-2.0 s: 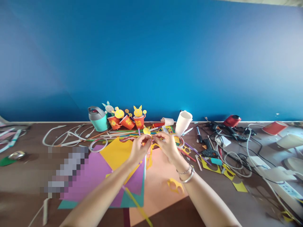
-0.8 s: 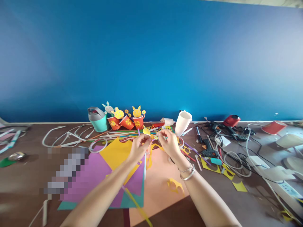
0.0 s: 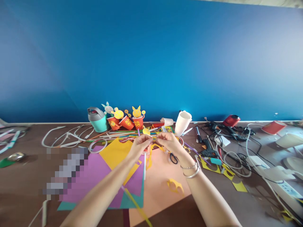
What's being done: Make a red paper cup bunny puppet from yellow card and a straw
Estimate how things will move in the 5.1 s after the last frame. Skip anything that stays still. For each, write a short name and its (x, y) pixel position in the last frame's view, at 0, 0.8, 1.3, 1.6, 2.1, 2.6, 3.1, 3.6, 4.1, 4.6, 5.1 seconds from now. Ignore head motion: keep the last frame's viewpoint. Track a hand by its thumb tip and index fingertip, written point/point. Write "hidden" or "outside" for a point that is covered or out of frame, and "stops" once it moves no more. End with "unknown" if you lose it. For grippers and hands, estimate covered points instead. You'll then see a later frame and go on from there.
red paper cup bunny puppet: (146, 147) (146, 144) (152, 143) (156, 146) (159, 148) stops
small yellow card circle: (155, 138) (161, 130) (160, 129) (159, 130) (159, 131) (160, 132) stops
left hand: (152, 139)/(151, 141) (145, 135)/(137, 128) (153, 146)/(148, 132) (157, 151)/(153, 130) (159, 152)/(156, 132) (160, 153)/(158, 133) (160, 154)/(159, 133) (157, 152)/(158, 132) (158, 152)/(156, 131) (160, 153)/(158, 132) (161, 154)/(159, 132)
right hand: (155, 139)/(156, 142) (162, 130)/(162, 132) (162, 129)/(162, 133) (162, 129)/(163, 135) (162, 129)/(163, 135) (162, 131)/(165, 135) (162, 130)/(165, 133) (164, 130)/(166, 134) (161, 131)/(163, 135) (161, 132)/(163, 135) (162, 132)/(168, 130)

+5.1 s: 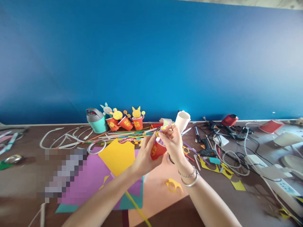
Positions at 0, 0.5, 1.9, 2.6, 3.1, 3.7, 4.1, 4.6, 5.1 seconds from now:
red paper cup bunny puppet: (158, 149) (156, 145) (145, 137) (152, 141) stops
black-handled scissors: (171, 159) (171, 159) hidden (170, 138) stops
small yellow card circle: (158, 134) (149, 127) (136, 123) (154, 131) stops
left hand: (160, 154)/(157, 133) (156, 147)/(151, 134) (146, 137)/(138, 126) (149, 148)/(153, 131) stops
right hand: (160, 132)/(166, 131) (168, 129)/(168, 129) unknown

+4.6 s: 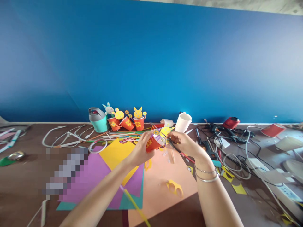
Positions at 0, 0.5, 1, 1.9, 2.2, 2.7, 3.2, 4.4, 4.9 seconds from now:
red paper cup bunny puppet: (153, 143) (153, 143) (149, 139) (153, 143) (153, 143) (155, 144) (154, 156) stops
black-handled scissors: (171, 139) (171, 140) (175, 140) (167, 157) (165, 154) (163, 158) stops
small yellow card circle: (156, 131) (156, 131) (139, 124) (145, 126) (146, 126) (153, 129) hidden hidden hidden
small yellow card circle: hidden hidden hidden hidden hidden (170, 142) (157, 139) stops
left hand: (150, 149)/(156, 132) (151, 149)/(155, 132) (150, 138)/(141, 126) (154, 143)/(146, 129) (154, 143)/(146, 129) (157, 149)/(152, 132) (155, 144)/(157, 145) stops
right hand: (164, 145)/(166, 141) (167, 145)/(167, 141) (175, 144)/(177, 143) (165, 163)/(167, 158) (166, 160)/(167, 160) (167, 137)/(167, 139) (158, 140)/(161, 144) (156, 138)/(157, 141) (156, 138)/(158, 142)

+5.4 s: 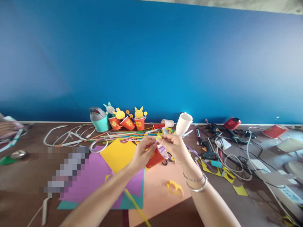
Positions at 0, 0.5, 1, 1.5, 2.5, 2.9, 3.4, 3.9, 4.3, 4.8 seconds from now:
red paper cup bunny puppet: (155, 157) (155, 157) (149, 141) (145, 137) (146, 137) (147, 137) (145, 137) (145, 137) (146, 138) (148, 139)
small yellow card circle: hidden hidden (134, 126) (132, 122) (137, 124) (135, 122) (133, 119) (133, 119) (135, 119) (137, 121)
small yellow card circle: (159, 137) (158, 137) (162, 128) (154, 121) (161, 128) (162, 128) (157, 121) (157, 122) (158, 123) (162, 126)
left hand: (157, 143)/(159, 145) (157, 143)/(158, 145) (139, 131)/(138, 131) (149, 136)/(148, 134) (147, 134)/(147, 132) (148, 135)/(147, 132) (147, 134)/(145, 127) (146, 135)/(145, 128) (147, 135)/(145, 128) (150, 138)/(149, 129)
right hand: (157, 139)/(157, 142) (158, 139)/(157, 135) (149, 163)/(162, 168) (149, 158)/(156, 163) (146, 151)/(149, 159) (145, 154)/(149, 160) (144, 161)/(148, 167) (145, 159)/(149, 165) (147, 163)/(151, 167) (160, 132)/(160, 133)

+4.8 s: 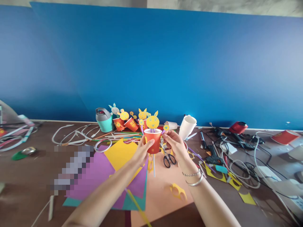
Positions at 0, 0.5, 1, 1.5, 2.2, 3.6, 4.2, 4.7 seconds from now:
small yellow card circle: (166, 127) (172, 132) (169, 129) (171, 130) (162, 120) (167, 124) (169, 126) (169, 128)
right hand: (164, 134)/(164, 135) (166, 134)/(167, 140) (166, 134)/(166, 139) (166, 137)/(167, 139) (156, 159)/(164, 161) (156, 158)/(162, 159) (154, 155)/(158, 158) (151, 152)/(154, 157)

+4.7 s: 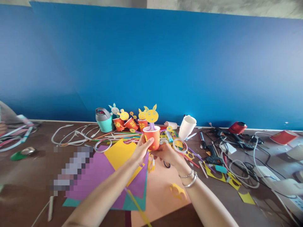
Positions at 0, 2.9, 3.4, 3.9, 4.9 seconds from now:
red paper cup bunny puppet: (152, 138) (147, 133) (147, 134) (146, 133) (143, 132)
black-handled scissors: (167, 162) (167, 162) (167, 162) (167, 162) (179, 151)
small yellow card circle: hidden (136, 115) (130, 123) (128, 122) hidden
small yellow card circle: (169, 129) (158, 116) (158, 117) (156, 116) (153, 118)
left hand: (154, 138)/(153, 133) (148, 132)/(147, 127) (148, 133)/(148, 128) (146, 132)/(145, 128) (143, 129)/(144, 128)

